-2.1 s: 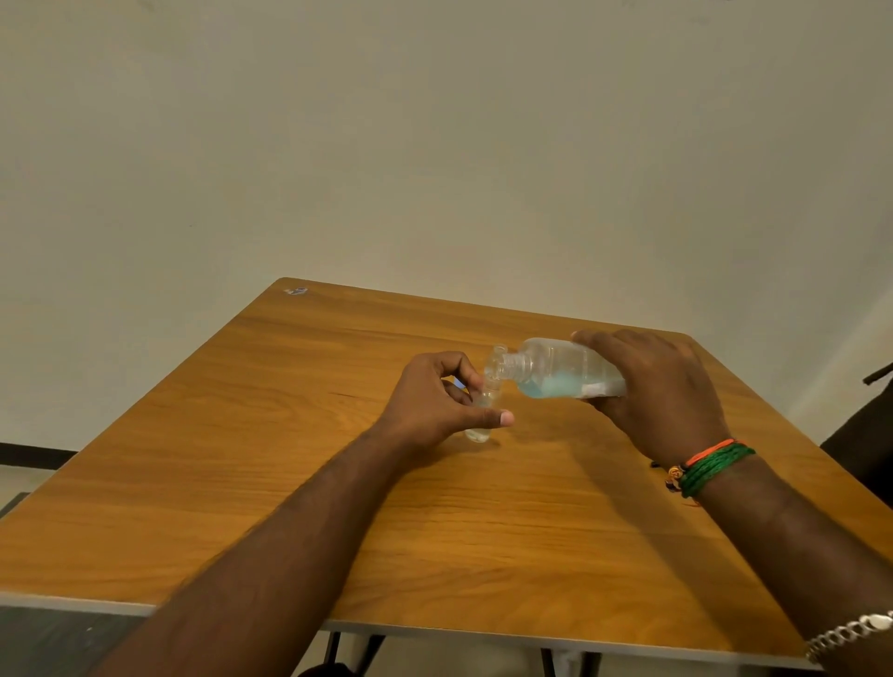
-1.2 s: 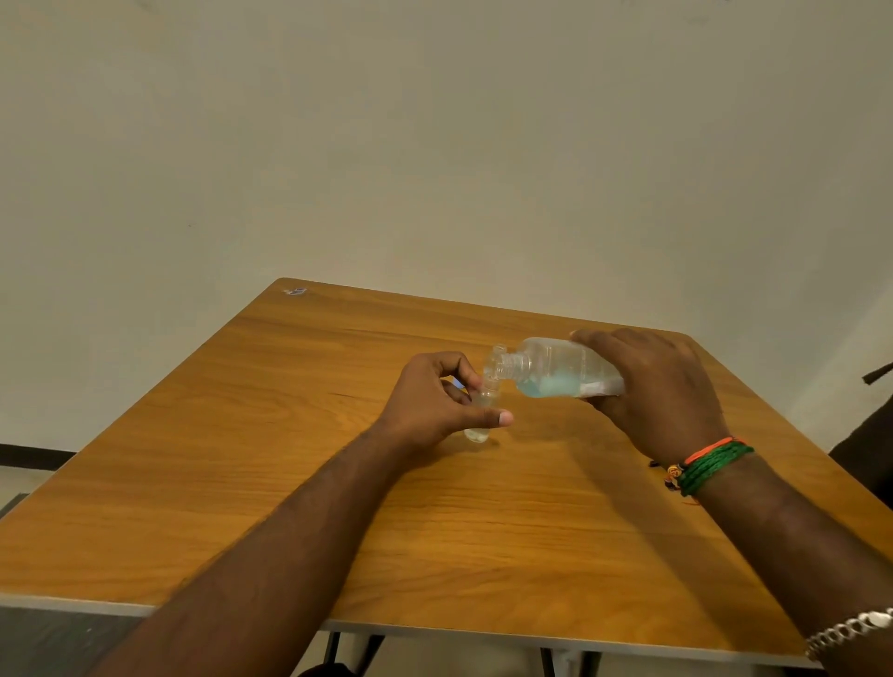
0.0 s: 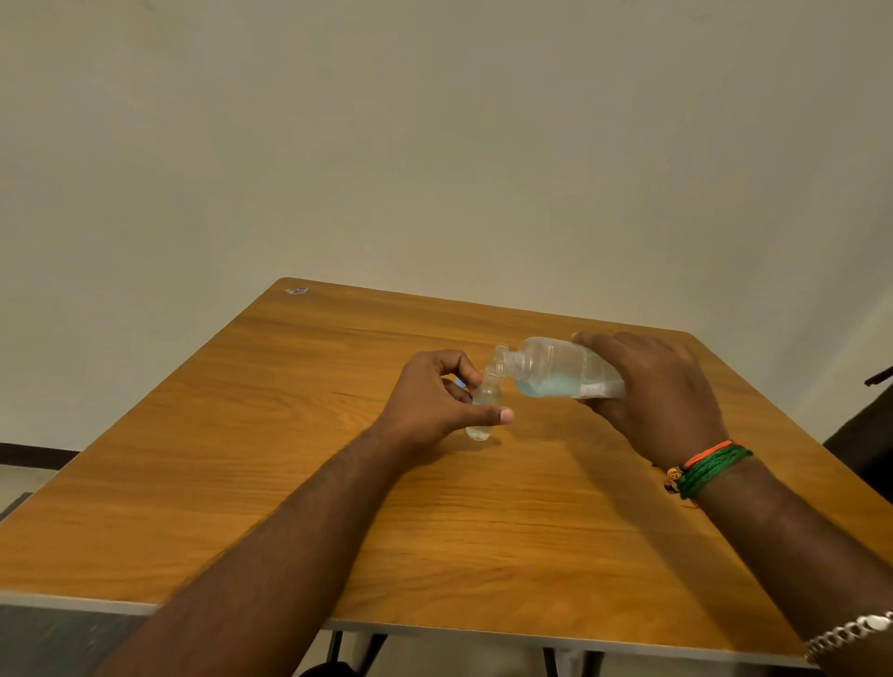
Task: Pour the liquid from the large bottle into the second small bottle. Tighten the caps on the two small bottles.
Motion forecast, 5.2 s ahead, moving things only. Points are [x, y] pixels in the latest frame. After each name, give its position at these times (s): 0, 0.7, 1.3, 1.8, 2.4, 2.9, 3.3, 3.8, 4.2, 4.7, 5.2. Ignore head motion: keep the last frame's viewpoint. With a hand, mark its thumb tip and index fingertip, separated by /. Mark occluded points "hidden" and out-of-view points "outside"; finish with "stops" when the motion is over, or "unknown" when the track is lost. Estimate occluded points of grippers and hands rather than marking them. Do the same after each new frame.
large clear labelled bottle: [565, 368] [565, 368] [565, 369] [564, 369] [593, 350] [583, 339] [579, 335] [580, 327] stops
small clear bottle: [484, 406] [484, 406] [484, 407] [484, 404] [449, 370] [432, 371] [433, 371] [433, 372] [431, 373] [433, 372] [458, 383]
small blue cap: [460, 384] [460, 384] [460, 384] [460, 384] [460, 384] [460, 384] [460, 384] [460, 384] [462, 379] [476, 307] [472, 344]
left hand: [508, 419]/[475, 394] [508, 419]/[473, 395] [509, 421]/[473, 398] [507, 416]/[474, 393] [470, 376]/[444, 360] [448, 379]/[429, 360] [449, 380]/[429, 361] [451, 380]/[429, 359] [446, 383]/[426, 361] [452, 380]/[431, 358] [473, 393]/[456, 371]
right hand: [578, 400]/[582, 341] [579, 400]/[581, 340] [581, 398]/[582, 339] [576, 401]/[581, 340] [572, 351]/[601, 327] [563, 335]/[593, 328] [556, 335]/[591, 328] [509, 322]/[506, 317] [462, 368]/[458, 357] [468, 311]/[468, 298] [472, 348]/[475, 329]

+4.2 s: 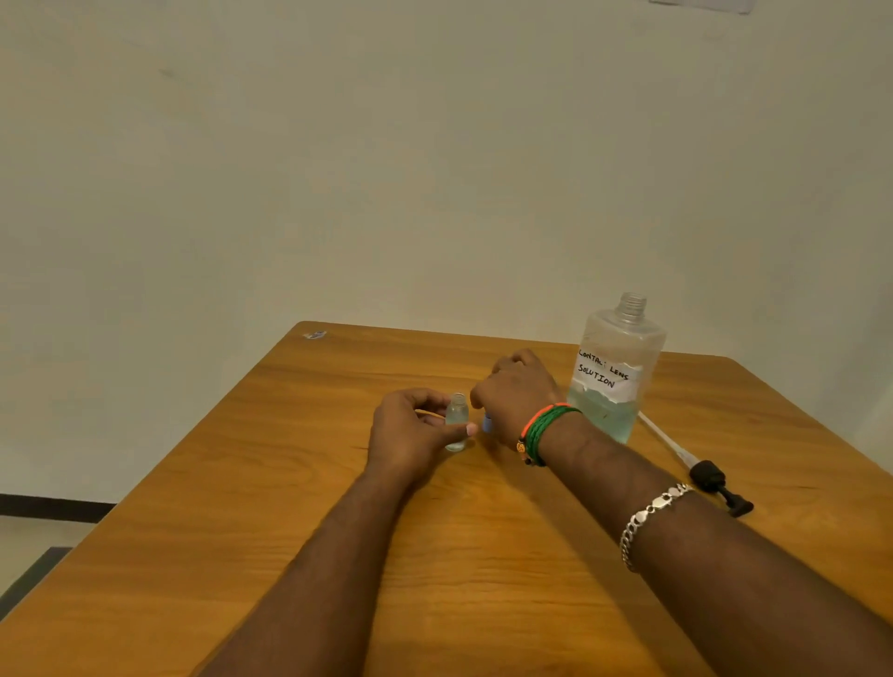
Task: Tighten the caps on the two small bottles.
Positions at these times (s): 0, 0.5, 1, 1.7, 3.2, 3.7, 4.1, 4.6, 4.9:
small clear bottle: [456, 423] [458, 423] [486, 435] [491, 444] [495, 445] [418, 405] [417, 413] stops
small blue cap: [488, 423] [501, 349] [500, 390] [497, 411] [505, 412] [419, 377] [418, 386] stops
small blue cap: hidden hidden [453, 421] [453, 421] [453, 421] [453, 421] [453, 421] [467, 436] [559, 369]
left hand: [472, 432]/[450, 408] [480, 429]/[455, 406] [503, 444]/[484, 420] [511, 453]/[494, 429] [515, 458]/[498, 433] [440, 401]/[414, 384] [438, 411]/[411, 394] [432, 386]/[387, 325] [523, 411]/[508, 366]
right hand: [489, 413]/[484, 401] [494, 356]/[493, 343] [501, 397]/[503, 375] [494, 415]/[503, 401] [494, 419]/[507, 393] [509, 409]/[503, 398] [481, 425]/[468, 405] [460, 437]/[448, 424] [549, 365]/[566, 365]

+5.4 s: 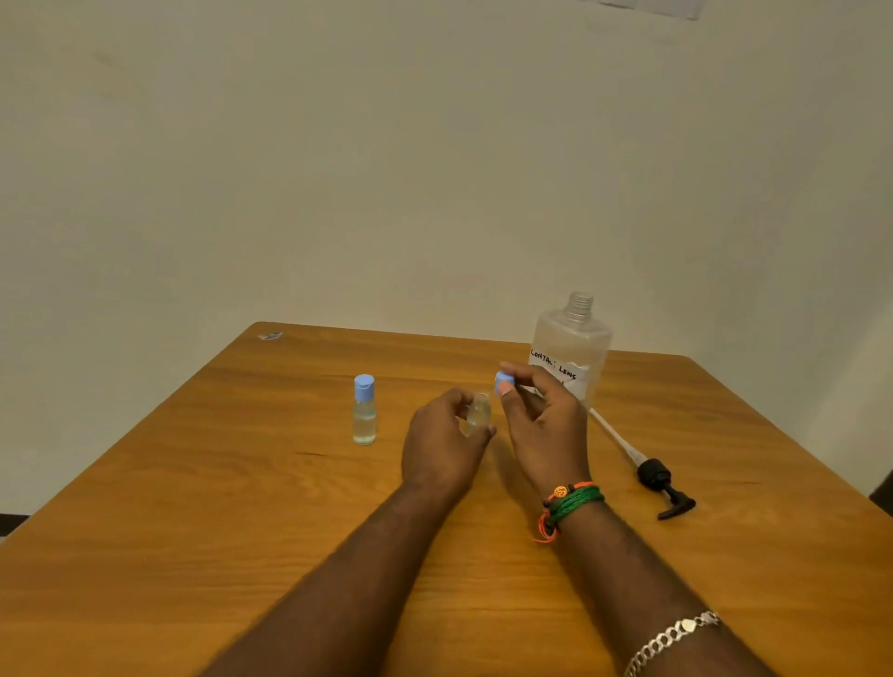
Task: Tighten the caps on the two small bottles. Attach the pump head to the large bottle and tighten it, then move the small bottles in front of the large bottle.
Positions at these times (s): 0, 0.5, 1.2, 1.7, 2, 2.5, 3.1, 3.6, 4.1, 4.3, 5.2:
large clear labelled bottle: [568, 366] [568, 366] [568, 366] [568, 366] [568, 366] [568, 366] [568, 366] [568, 366] [567, 377] [570, 390] [569, 407]
small clear bottle: [477, 416] [473, 425] [473, 430] [478, 435] [478, 437] [473, 435] [446, 420] stops
small blue cap: [504, 381] [480, 398] [479, 399] [485, 404] [486, 405] [479, 405] [450, 390] stops
black pump head with tube: [653, 473] [653, 473] [653, 473] [653, 473] [653, 473] [653, 473] [653, 473] [653, 473] [734, 448] [892, 367] [843, 303]
left hand: [494, 422]/[477, 400] [488, 425]/[476, 406] [489, 428]/[473, 416] [490, 433]/[477, 417] [490, 434]/[478, 419] [485, 435]/[474, 415] [463, 417]/[437, 394] [489, 400]/[456, 330] [601, 407]/[540, 340] [606, 419]/[551, 352] [604, 456]/[541, 371]
right hand: [508, 383]/[505, 364] [485, 405]/[480, 385] [473, 410]/[498, 372] [471, 409]/[489, 370] [467, 410]/[491, 372] [475, 409]/[480, 383] [479, 410]/[487, 393] [617, 373]/[620, 372] [676, 448]/[680, 433] [764, 361]/[791, 343] [738, 295]/[702, 290]

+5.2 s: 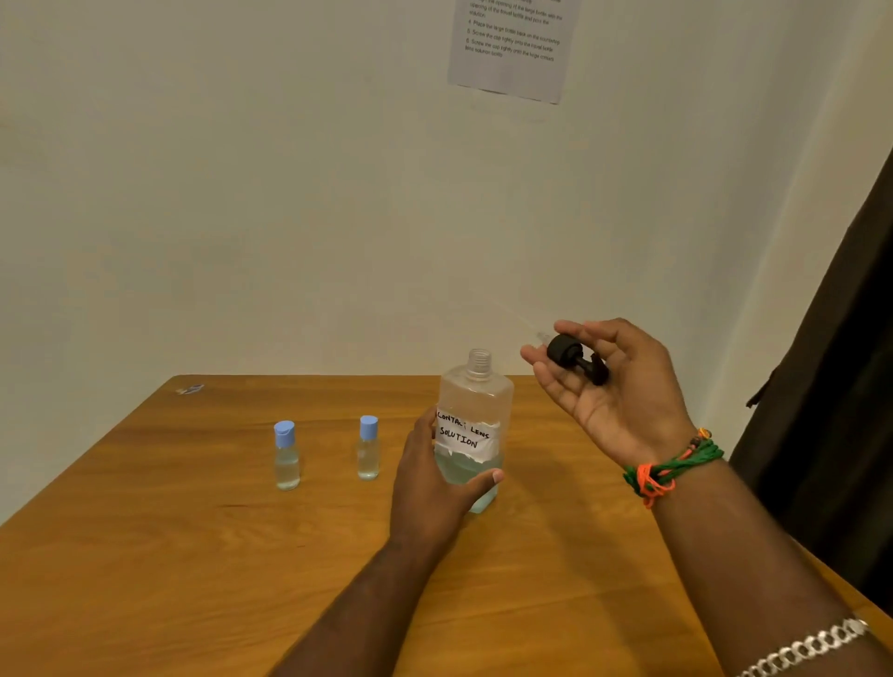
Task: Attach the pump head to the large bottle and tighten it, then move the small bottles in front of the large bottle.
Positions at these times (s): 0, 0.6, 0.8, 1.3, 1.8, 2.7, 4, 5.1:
black pump head with tube: [565, 350] [596, 347] [623, 313] [613, 292] [601, 257] [471, 348] [473, 356] [463, 357]
right hand: [576, 331]/[555, 327] [563, 334]/[587, 331] [601, 292]/[596, 301] [596, 278]/[588, 268] [564, 234]/[565, 251] [454, 351]/[486, 335] [463, 369]/[485, 356] [450, 354]/[483, 348]

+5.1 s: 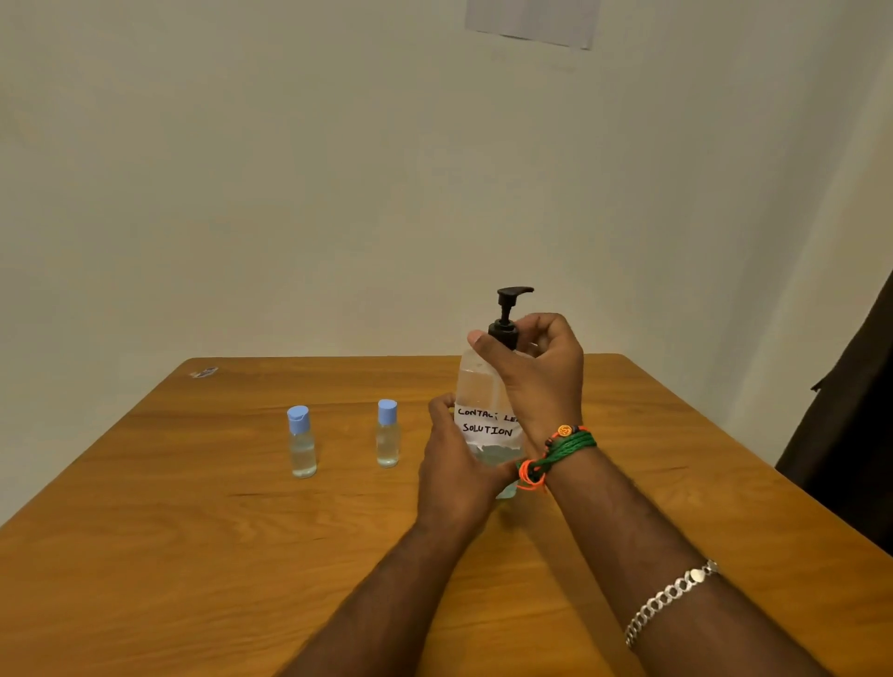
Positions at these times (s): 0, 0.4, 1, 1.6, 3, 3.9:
large clear labelled bottle: [493, 420] [491, 418] [491, 420] [491, 420] [486, 410] [403, 351]
black pump head with tube: [504, 331] [502, 329] [500, 330] [498, 332] [494, 324] [405, 283]
left hand: [537, 466]/[471, 403] [535, 463]/[466, 402] [539, 462]/[464, 400] [534, 461]/[461, 401] [436, 463]/[420, 441] [386, 448]/[380, 450]
right hand: [474, 331]/[511, 324] [482, 330]/[509, 334] [485, 332]/[498, 321] [479, 335]/[491, 337] [473, 416]/[494, 394] [397, 363]/[408, 348]

